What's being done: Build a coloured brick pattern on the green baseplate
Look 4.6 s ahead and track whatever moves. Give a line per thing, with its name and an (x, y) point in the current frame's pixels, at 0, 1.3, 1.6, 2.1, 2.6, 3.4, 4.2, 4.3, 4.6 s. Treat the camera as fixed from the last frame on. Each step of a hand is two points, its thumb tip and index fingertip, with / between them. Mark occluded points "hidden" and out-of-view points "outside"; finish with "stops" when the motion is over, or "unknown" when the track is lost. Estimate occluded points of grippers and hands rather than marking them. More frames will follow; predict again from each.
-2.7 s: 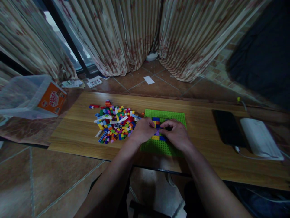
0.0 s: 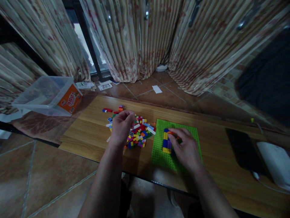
left hand: (136, 114)/(134, 117) (139, 116)/(137, 119) (139, 117)/(138, 119) (139, 117)/(139, 119) (139, 117)/(139, 119) (175, 144)/(177, 138) (173, 148)/(174, 139) stops
right hand: (169, 135)/(167, 131) (175, 136)/(173, 137) (174, 136)/(172, 136) (182, 130)/(182, 128) (174, 133)/(179, 128) (179, 134)/(180, 128) (179, 134)/(177, 134) stops

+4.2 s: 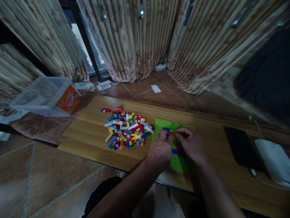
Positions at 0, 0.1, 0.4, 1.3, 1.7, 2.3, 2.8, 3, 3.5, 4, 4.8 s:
long white brick: (149, 130) (149, 130) (149, 130) (149, 130) (149, 130) (149, 130) (149, 130) (149, 129) (148, 129) (147, 129) (181, 128)
left hand: (171, 146)/(173, 138) (170, 147)/(172, 138) (170, 147)/(171, 138) (169, 141)/(172, 133) (131, 111)/(131, 108) (94, 110)/(94, 108) (86, 111)/(85, 110) (87, 112)/(86, 110) (86, 112)/(84, 110) (91, 113)/(90, 109) (152, 122)/(153, 121)
right hand: (177, 132)/(176, 133) (177, 132)/(176, 133) (177, 133)/(176, 133) (185, 128)/(184, 127) (169, 132)/(172, 122) (159, 140)/(165, 127) (153, 137)/(155, 127) (137, 140)/(133, 133) (148, 130)/(148, 127) (148, 131)/(146, 129) (180, 129)/(179, 128)

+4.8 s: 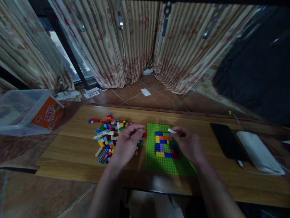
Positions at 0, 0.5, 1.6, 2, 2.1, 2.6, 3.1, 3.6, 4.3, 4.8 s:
long white brick: (173, 131) (170, 131) (167, 135) (164, 133) (163, 132) (161, 133) (161, 132) (162, 133) stops
left hand: (144, 130)/(145, 129) (154, 138)/(157, 134) (155, 138)/(158, 136) (155, 138)/(158, 135) (154, 138)/(158, 134) (154, 138)/(157, 129) (157, 138)/(158, 129) (157, 139)/(160, 134) (156, 139)/(160, 133) (131, 132)/(137, 126)
right hand: (173, 133)/(171, 132) (173, 133)/(168, 132) (166, 140)/(167, 133) (167, 135)/(166, 137) (166, 133)/(165, 136) (165, 133)/(162, 135) (164, 133)/(161, 135) (164, 132)/(161, 135) (166, 132)/(163, 129) (178, 128)/(175, 128)

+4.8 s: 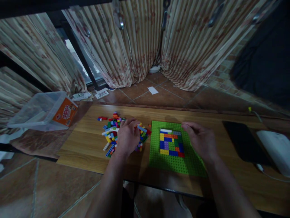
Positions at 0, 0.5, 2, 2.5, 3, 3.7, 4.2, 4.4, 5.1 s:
long light blue brick: (142, 129) (143, 130) (166, 130) stops
left hand: (135, 129)/(141, 123) (140, 131)/(144, 128) (156, 134)/(160, 129) (159, 136)/(162, 127) (159, 136)/(161, 127) (160, 138)/(161, 128) (155, 131)/(156, 123) (144, 125)/(144, 116) (126, 119)/(125, 113)
right hand: (183, 125)/(180, 125) (180, 127)/(177, 127) (173, 133)/(170, 135) (171, 132)/(169, 133) (171, 131)/(170, 130) (168, 130)/(167, 130) (178, 125)/(176, 125) (182, 124)/(179, 124) (146, 145)/(145, 139)

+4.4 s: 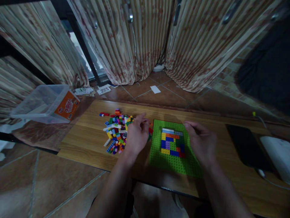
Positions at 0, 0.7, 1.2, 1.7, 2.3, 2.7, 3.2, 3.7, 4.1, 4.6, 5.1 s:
dark green brick: (149, 137) (149, 140) (158, 136) (186, 132) (177, 133) (176, 133) stops
left hand: (147, 123)/(147, 114) (129, 116)/(128, 110) (135, 118)/(135, 113) (143, 120)/(142, 115) (143, 121)/(143, 116) (143, 121)/(143, 117) (143, 121)/(144, 117) (143, 121)/(144, 117) (143, 121)/(144, 117) (145, 122)/(147, 118) (156, 129)/(159, 125)
right hand: (185, 124)/(183, 125) (148, 143)/(147, 137) (159, 138)/(154, 135) (185, 137)/(183, 125) (176, 138)/(174, 124) (176, 137)/(174, 123) (174, 136)/(174, 122) (179, 130)/(177, 122) (175, 131)/(174, 125) (175, 131)/(173, 127) (176, 131)/(172, 129)

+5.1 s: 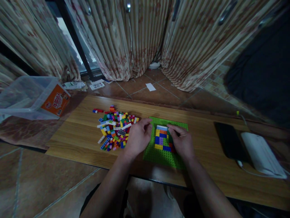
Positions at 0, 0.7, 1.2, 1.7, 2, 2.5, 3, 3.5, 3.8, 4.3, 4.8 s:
left hand: (151, 125)/(154, 122) (162, 131)/(165, 126) (162, 133)/(166, 129) (163, 136)/(166, 130) (160, 132)/(164, 127) (134, 117)/(136, 113) (118, 110)/(118, 107) (95, 111)/(96, 109) (84, 111)/(85, 110) (79, 110)/(81, 109) (91, 109)/(90, 108)
right hand: (170, 128)/(166, 126) (172, 128)/(169, 126) (169, 128)/(168, 127) (169, 127)/(168, 127) (175, 125)/(171, 124) (168, 131)/(168, 128) (149, 132)/(146, 128) (138, 132)/(136, 128) (133, 131)/(133, 127) (118, 136)/(117, 133) (123, 131)/(121, 131)

